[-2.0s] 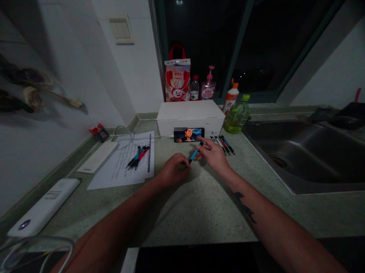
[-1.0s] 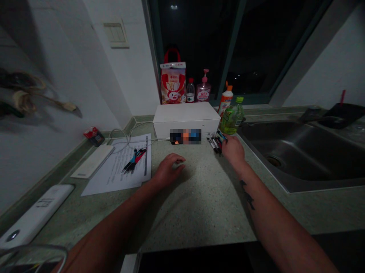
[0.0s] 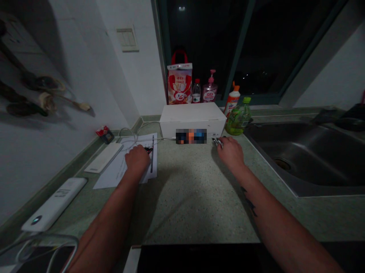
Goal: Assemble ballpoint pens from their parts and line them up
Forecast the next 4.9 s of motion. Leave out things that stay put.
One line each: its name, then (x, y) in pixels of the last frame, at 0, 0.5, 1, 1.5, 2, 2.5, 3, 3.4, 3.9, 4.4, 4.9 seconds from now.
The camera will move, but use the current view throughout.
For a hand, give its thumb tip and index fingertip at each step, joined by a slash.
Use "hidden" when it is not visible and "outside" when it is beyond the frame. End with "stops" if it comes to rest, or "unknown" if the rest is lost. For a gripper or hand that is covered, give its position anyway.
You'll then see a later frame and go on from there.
blue ballpoint pen (barrel): hidden (186, 160) (194, 156) (194, 160) (194, 160) (192, 159) (195, 158) (207, 145) (190, 157) stops
black pen grip section: hidden hidden (184, 157) (186, 159) (184, 160) (185, 159) (186, 159) (180, 156) (188, 174) stops
thin white ink refill: hidden hidden hidden hidden hidden hidden hidden (189, 152) (198, 173) stops
left hand: (143, 152)/(141, 151) (184, 162)/(189, 158) (182, 156)/(183, 163) (184, 159)/(183, 164) (186, 164)/(187, 160) (184, 160)/(186, 162) (184, 159)/(184, 164) (180, 157)/(181, 159) (188, 163)/(188, 158) (185, 163)/(187, 163) (186, 165)/(187, 164)
right hand: (220, 144)/(218, 140) (188, 163)/(185, 160) (195, 158)/(191, 158) (194, 162)/(191, 160) (194, 163)/(192, 160) (191, 161)/(188, 161) (193, 159)/(191, 159) (206, 147)/(203, 144) (192, 157)/(186, 157) (192, 159)/(189, 156) (194, 159)/(191, 159)

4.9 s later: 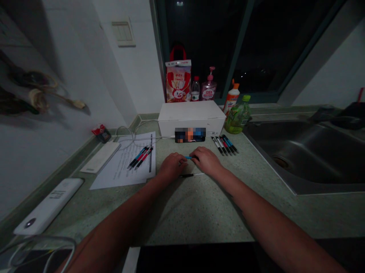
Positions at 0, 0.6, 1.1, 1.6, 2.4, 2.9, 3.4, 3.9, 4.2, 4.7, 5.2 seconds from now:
black pen grip section: (188, 176) (190, 174) (180, 158) (180, 159) (184, 158) (188, 155) (188, 157) (190, 156) (190, 161) (191, 164) (192, 157)
thin white ink refill: (198, 174) (198, 173) (189, 157) (189, 158) (188, 162) stops
left hand: (185, 164)/(186, 163) (189, 176)/(188, 176) (180, 161)/(184, 158) (181, 159)/(182, 161) (185, 162)/(183, 155) (181, 157)/(182, 156) (181, 156)/(183, 157) (183, 158)/(183, 159) (175, 159)/(176, 159) (178, 160)/(179, 160) (186, 159)/(183, 158)
right hand: (193, 158)/(190, 158) (194, 155)/(192, 156) (196, 155)/(194, 157) (196, 157)/(194, 159) (191, 161)/(185, 156) (193, 152)/(193, 159) (190, 156)/(190, 159) (190, 156)/(187, 157) (191, 163)/(187, 161) (191, 168)/(190, 167) (191, 159)/(190, 158)

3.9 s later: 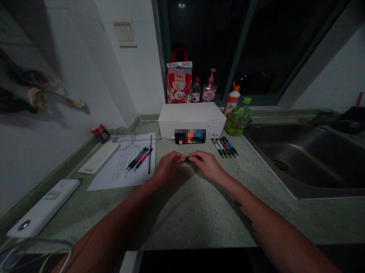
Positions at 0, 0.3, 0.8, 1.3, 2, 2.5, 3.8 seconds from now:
black pen grip section: (190, 159) (190, 162) (191, 166) (192, 159) stops
left hand: (183, 160)/(183, 161) (175, 160)/(176, 161) (177, 161)/(178, 162) (186, 161)/(183, 160) stops
right hand: (190, 158)/(187, 159) (191, 165)/(187, 163) (191, 170)/(190, 169) (191, 161)/(190, 160) stops

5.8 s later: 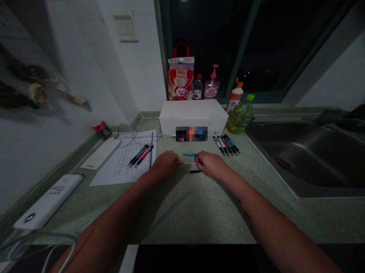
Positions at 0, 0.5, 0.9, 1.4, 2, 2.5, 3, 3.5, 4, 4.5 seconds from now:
blue ballpoint pen (barrel): (190, 155) (189, 154) (190, 158) (190, 159) (202, 147) (199, 149) (189, 155) (201, 146) (197, 149) (193, 154)
black pen grip section: (194, 171) (194, 171) (194, 171) (194, 171) (194, 171) (194, 171) (194, 171) (193, 164) (180, 148) (184, 153)
thin white ink refill: (188, 163) (188, 163) (188, 163) (188, 163) (193, 166) (188, 151) (186, 155) (188, 152) (190, 149) hidden
left hand: (175, 162)/(177, 166) (182, 161)/(184, 160) (180, 159)/(182, 161) (183, 158)/(184, 161) (183, 163)/(184, 166) (178, 151)/(181, 153) (183, 155)/(186, 153) (189, 166)/(190, 165) (175, 150)/(178, 148) (181, 155)/(184, 155)
right hand: (198, 161)/(198, 163) (194, 159)/(193, 158) (196, 157)/(194, 157) (193, 160)/(191, 159) (200, 149)/(198, 146) (202, 150)/(196, 147) (194, 158)/(186, 154) (204, 150)/(196, 143) (201, 153)/(192, 148) (196, 156)/(188, 152)

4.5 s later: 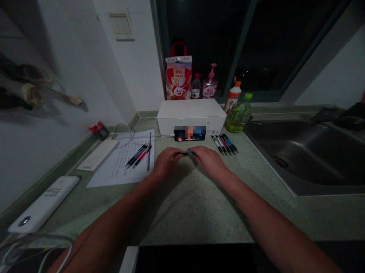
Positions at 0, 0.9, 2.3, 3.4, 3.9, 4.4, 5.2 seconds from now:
blue ballpoint pen (barrel): (191, 153) (189, 154) (196, 152) (197, 149) (236, 135) (236, 138) (236, 143)
black pen grip section: (182, 153) (183, 154) (191, 160) (192, 159) hidden hidden (241, 151)
red ballpoint pen (barrel): (143, 155) (143, 155) (143, 155) (143, 155) (143, 155) (161, 155) (190, 154)
left hand: (179, 155)/(182, 155) (180, 154)/(179, 154) (188, 165)/(187, 165) (189, 167)/(188, 168) (178, 155)/(179, 151) (147, 151)/(147, 150) (179, 155)/(180, 155)
right hand: (195, 155)/(187, 152) (192, 155)/(187, 156) (196, 144)/(197, 135) (189, 150)/(191, 136) (241, 143)/(237, 138) (236, 144)/(232, 139) (194, 154)/(190, 155)

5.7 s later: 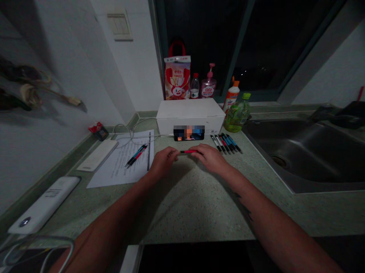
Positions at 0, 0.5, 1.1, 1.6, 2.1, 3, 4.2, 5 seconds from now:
red ballpoint pen (barrel): (190, 152) (192, 155) (191, 156) (193, 154) (198, 150) (188, 155) (192, 161) (189, 162)
left hand: (178, 153)/(178, 157) (179, 153)/(179, 162) (185, 159)/(185, 158) (182, 158)/(181, 163) (174, 155)/(177, 155) (182, 159)/(185, 160) (186, 168)/(188, 170) (179, 160)/(182, 158)
right hand: (192, 153)/(188, 153) (189, 156)/(187, 156) (188, 157)/(185, 158) (192, 156)/(189, 156) (196, 151)/(194, 151) (189, 156)/(186, 156) (194, 162)/(192, 163) (191, 156)/(190, 158)

